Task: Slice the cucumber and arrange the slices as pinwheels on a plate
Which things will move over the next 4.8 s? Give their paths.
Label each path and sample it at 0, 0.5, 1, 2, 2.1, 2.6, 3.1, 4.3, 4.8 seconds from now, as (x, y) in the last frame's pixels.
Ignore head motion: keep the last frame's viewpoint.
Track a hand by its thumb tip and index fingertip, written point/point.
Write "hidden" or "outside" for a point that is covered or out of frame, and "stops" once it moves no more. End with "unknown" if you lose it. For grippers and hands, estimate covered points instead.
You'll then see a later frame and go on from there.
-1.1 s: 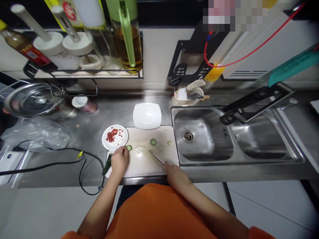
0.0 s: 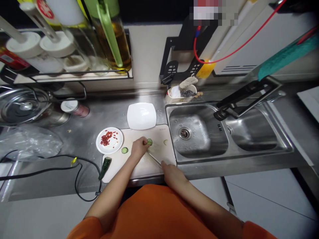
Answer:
cleaver with black handle: (156, 160) (156, 159) (155, 158) (148, 153) (147, 153) (147, 153) (148, 154) (153, 157) (153, 158)
thin cucumber slice: (149, 141) (149, 142) (148, 141) (138, 145) (138, 145) (138, 144) (138, 144) hidden (123, 150)
left hand: (148, 144)/(147, 144) (146, 140)/(147, 141) (145, 140)/(146, 140) (137, 147)/(138, 144) (137, 147)/(137, 144) (137, 147)/(137, 144) (137, 147)/(137, 145) (127, 150)/(128, 147) (145, 142)/(148, 139)
right hand: (169, 171)/(163, 166) (169, 171)/(162, 166) (170, 171)/(163, 166) (159, 163)/(154, 160) (158, 162)/(153, 158) (157, 162)/(152, 159) (158, 164)/(154, 161) (166, 169)/(160, 165) (166, 169)/(159, 164)

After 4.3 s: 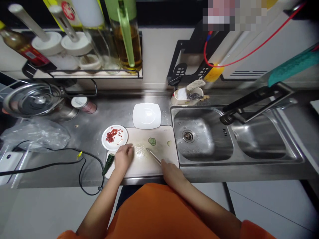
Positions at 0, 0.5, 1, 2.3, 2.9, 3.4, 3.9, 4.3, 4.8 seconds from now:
thin cucumber slice: (152, 141) (151, 141) (152, 141) (152, 140) (152, 141) (147, 144) (145, 145) stops
left hand: (131, 148)/(132, 145) (149, 142)/(152, 139) (149, 141)/(151, 139) (150, 139)/(154, 137) (151, 139)/(152, 141) (146, 144)/(145, 145) (140, 143)/(142, 144) (142, 149)/(144, 145) (142, 149)/(144, 145)
right hand: (169, 170)/(163, 166) (168, 170)/(162, 165) (169, 170)/(162, 165) (169, 169)/(163, 165) (170, 170)/(163, 165) (172, 173)/(165, 167) (171, 171)/(164, 166) (163, 164)/(159, 162) (162, 164)/(158, 161)

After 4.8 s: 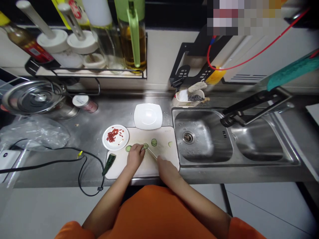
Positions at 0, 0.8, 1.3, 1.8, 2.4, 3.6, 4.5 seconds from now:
cleaver with black handle: (153, 155) (159, 160) (159, 159) (159, 159) (159, 159) (158, 159) (153, 157)
thin cucumber slice: (146, 146) (146, 146) (146, 146) (135, 148) hidden (128, 149) (128, 149)
thin cucumber slice: (154, 142) (154, 142) (154, 142) (154, 142) (154, 142) (148, 145) (144, 148)
left hand: (143, 149)/(145, 145) (143, 146)/(145, 146) (143, 146)/(144, 144) (139, 147)/(138, 150) (135, 147)/(135, 145) (146, 144)/(147, 142) (142, 151)/(143, 148)
right hand: (163, 164)/(159, 162) (172, 173)/(165, 168) (173, 173)/(166, 168) (173, 173)/(166, 168) (172, 172)/(166, 167) (172, 172)/(165, 167) (164, 168)/(159, 165)

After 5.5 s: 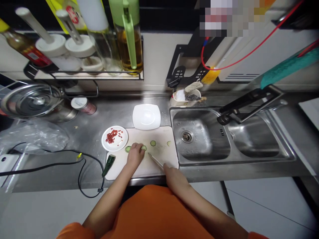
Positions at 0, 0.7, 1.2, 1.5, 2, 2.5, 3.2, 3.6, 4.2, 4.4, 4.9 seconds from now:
cleaver with black handle: (157, 161) (158, 161) (157, 161) (158, 162) (158, 161) (157, 159) (151, 155) (151, 156) (155, 160) (156, 160) (158, 160)
thin cucumber slice: (144, 148) (133, 148) (130, 148) (128, 149) (128, 149) (128, 149) (128, 149) (128, 149) (128, 149) (128, 149) hidden
thin cucumber slice: (153, 143) (153, 143) (153, 143) (153, 143) (152, 144) (142, 148) (142, 148) (142, 148) (142, 148) (144, 149) (129, 149)
left hand: (142, 149)/(144, 145) (137, 148)/(136, 149) (134, 147)/(134, 144) (151, 144)/(152, 141) (150, 144)/(151, 144) (140, 150)/(141, 150) (141, 151)/(141, 148) (141, 151)/(141, 148) (141, 151)/(142, 146) (141, 150)/(142, 150) (127, 150)/(127, 150)
right hand: (171, 172)/(165, 170) (173, 174)/(165, 170) (172, 173)/(165, 169) (171, 173)/(165, 169) (172, 173)/(165, 170) (172, 172)/(165, 168) (162, 166)/(157, 164) (161, 166)/(157, 164) (168, 172)/(162, 169) (171, 174)/(164, 170) (171, 172)/(164, 168)

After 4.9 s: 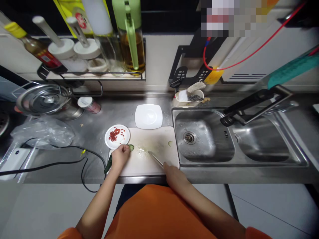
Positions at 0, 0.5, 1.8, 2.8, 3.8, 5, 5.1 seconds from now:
cleaver with black handle: (158, 159) (159, 159) (172, 141) stops
white square plate: (149, 117) (149, 117) (149, 117) (150, 128) (151, 142) stops
left hand: (129, 148)/(129, 148) (128, 149)/(128, 148) (130, 146)/(129, 141) (136, 136)/(134, 137) (129, 150)/(128, 148) stops
right hand: (171, 171)/(164, 167) (171, 171)/(166, 166) (170, 155)/(170, 146) (165, 139)/(165, 135) (165, 153)/(166, 145) (158, 153)/(156, 149) (158, 153)/(156, 149)

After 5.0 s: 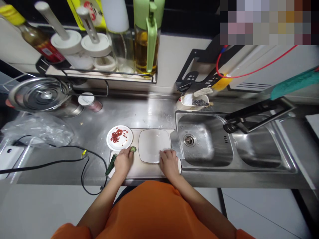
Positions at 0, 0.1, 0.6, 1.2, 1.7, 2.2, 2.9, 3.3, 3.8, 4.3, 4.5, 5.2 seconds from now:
thin cucumber slice: (133, 149) (133, 149) (133, 149) (145, 151) (154, 146) (154, 138) (154, 134) stops
left hand: (131, 151)/(131, 148) (131, 152)/(131, 148) (130, 152)/(131, 152) (143, 151)/(143, 151) (152, 144)/(152, 144) (153, 137)/(153, 136) (152, 132)/(151, 132) (152, 136)/(154, 134) (151, 140)/(155, 133) (151, 139)/(155, 133) (151, 139)/(155, 133) (147, 139)/(150, 132)
right hand: (161, 157)/(159, 152) (161, 157)/(159, 152) (160, 156)/(157, 154) (148, 149)/(145, 149) (156, 147)/(155, 148) (157, 140)/(156, 142) (157, 135)/(156, 137) (157, 142)/(156, 139) (156, 146)/(154, 139) stops

